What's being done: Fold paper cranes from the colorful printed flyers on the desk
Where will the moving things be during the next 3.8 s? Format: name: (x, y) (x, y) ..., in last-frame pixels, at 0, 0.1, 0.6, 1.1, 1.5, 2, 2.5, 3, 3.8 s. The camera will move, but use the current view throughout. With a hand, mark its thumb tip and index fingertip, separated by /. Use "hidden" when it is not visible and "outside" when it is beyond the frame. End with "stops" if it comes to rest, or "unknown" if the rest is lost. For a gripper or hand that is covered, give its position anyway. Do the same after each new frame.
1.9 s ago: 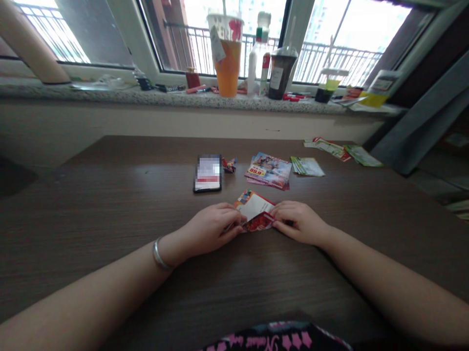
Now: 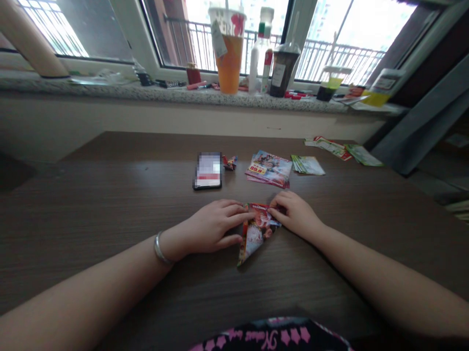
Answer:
left hand: (245, 240)/(257, 217) (245, 242)/(258, 219) (244, 236)/(254, 218) (243, 235)/(252, 218) (241, 229)/(248, 215) (243, 226)/(249, 207) (241, 225)/(252, 213) (240, 229)/(253, 215) (246, 222)/(250, 207)
right hand: (269, 210)/(272, 213) (269, 210)/(271, 212) (267, 208)/(269, 208) (267, 229)/(260, 218) (266, 230)/(256, 217) (266, 229)/(254, 215) (265, 233)/(253, 217) (265, 235)/(253, 218) (262, 232)/(250, 220)

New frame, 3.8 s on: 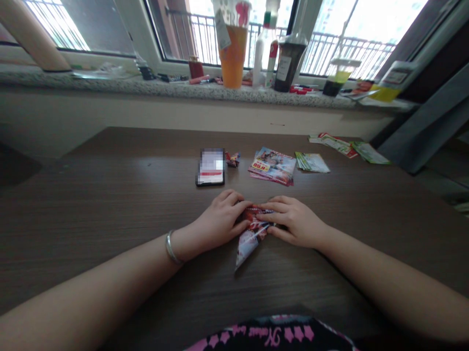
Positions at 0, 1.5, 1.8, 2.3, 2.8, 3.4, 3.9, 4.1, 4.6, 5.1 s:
colorful square flyer with a white, red-bordered side: (254, 228) (250, 234) (249, 227) (252, 217) (252, 216) (252, 219) (251, 220) (249, 223) (251, 227) (252, 231)
left hand: (251, 221)/(254, 205) (248, 214)/(247, 214) (249, 207)/(247, 201) (249, 205)/(247, 194) (252, 206)/(250, 206) (251, 208)/(251, 207) (247, 204)/(247, 203) (247, 206)/(248, 201) (250, 208)/(247, 206) (246, 212)/(243, 213)
right hand: (267, 230)/(255, 218) (268, 217)/(259, 207) (266, 215)/(262, 216) (270, 211)/(266, 211) (270, 211)/(264, 211) (268, 213)/(264, 213) (268, 210)/(264, 210) (268, 209)/(264, 210) (268, 210)/(264, 210) (268, 213)/(263, 211)

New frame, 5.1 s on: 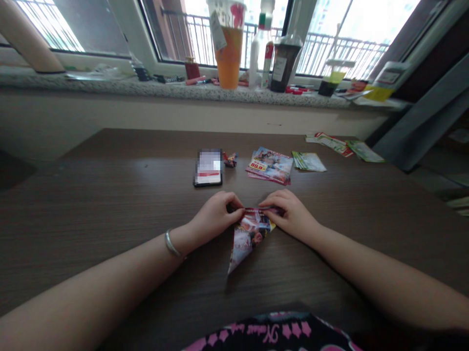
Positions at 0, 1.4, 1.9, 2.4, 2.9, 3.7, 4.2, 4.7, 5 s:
colorful square flyer with a white, red-bordered side: (249, 230) (242, 222) (241, 219) (240, 218) (239, 219) (243, 211) (247, 207) stops
left hand: (243, 211)/(240, 213) (235, 206)/(232, 208) (231, 202)/(230, 205) (230, 202)/(229, 205) (230, 203)/(229, 203) (243, 238)/(245, 235) (240, 228)/(249, 226) (242, 226)/(254, 223) (242, 226)/(253, 224)
right hand: (265, 212)/(260, 210) (261, 237)/(251, 232) (263, 237)/(249, 230) (261, 239)/(249, 233) (261, 239)/(249, 232) (262, 236)/(250, 230) (263, 230)/(251, 225) stops

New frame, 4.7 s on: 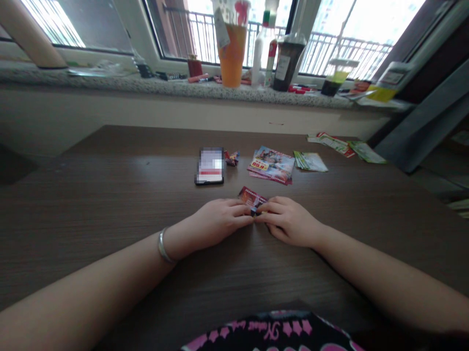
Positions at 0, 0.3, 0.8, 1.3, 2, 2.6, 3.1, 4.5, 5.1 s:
left hand: (244, 224)/(257, 221) (245, 224)/(255, 222) (246, 226)/(256, 223) (246, 225)/(256, 223) (244, 225)/(256, 223) (245, 225)/(256, 222) (247, 223)/(263, 218) (241, 220)/(253, 214) (235, 214)/(241, 216)
right hand: (268, 224)/(255, 222) (267, 225)/(256, 222) (274, 223)/(263, 221) (283, 218)/(278, 219) (296, 216)/(292, 220) (285, 214)/(276, 212) (273, 221)/(260, 219) (275, 219)/(268, 214) (276, 218)/(267, 215)

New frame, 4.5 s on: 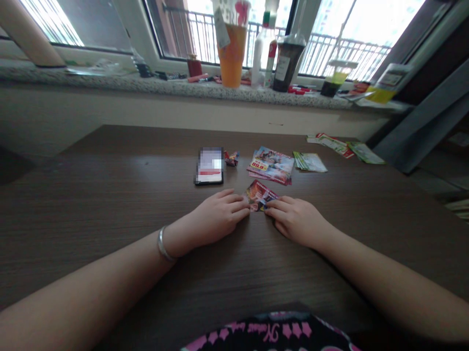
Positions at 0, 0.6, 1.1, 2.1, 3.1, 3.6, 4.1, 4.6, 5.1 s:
colorful square flyer with a white, red-bordered side: (257, 199) (256, 200) (254, 200) (254, 201) (248, 214) (256, 217) (269, 231) (258, 222) (254, 220)
left hand: (240, 220)/(252, 214) (234, 215)/(240, 216) (226, 213)/(234, 218) (211, 213)/(220, 221) (237, 217)/(246, 199) (238, 226)/(249, 210) (245, 241)/(262, 219) (246, 233)/(254, 211) (242, 219)/(237, 214)
right hand: (274, 219)/(266, 214) (274, 218)/(266, 215) (275, 218)/(266, 215) (275, 218)/(266, 215) (277, 218)/(267, 218) (275, 206)/(271, 200) (271, 217)/(263, 199) (270, 220)/(263, 205) (269, 234)/(262, 221)

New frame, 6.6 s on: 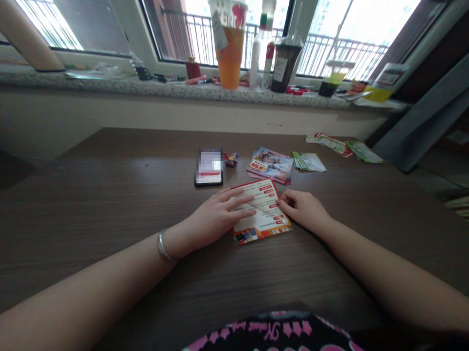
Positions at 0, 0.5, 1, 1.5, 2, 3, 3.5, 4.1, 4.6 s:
colorful square flyer with a white, red-bordered side: (259, 211) (258, 216) (256, 215) (254, 211) (254, 207) (253, 195) stops
left hand: (239, 218)/(256, 214) (245, 233)/(250, 224) (240, 220)/(253, 218) (249, 237)/(255, 224) (247, 237)/(253, 217) (237, 202)/(244, 203) (242, 215)/(254, 212) (234, 223)/(224, 218) (232, 207)/(234, 191)
right hand: (278, 202)/(283, 208) (275, 209)/(278, 207) (274, 239)/(262, 221) (270, 234)/(261, 224) (271, 234)/(261, 218) (272, 209)/(265, 207) (268, 215)/(257, 212) (277, 212)/(284, 215) (278, 208)/(283, 208)

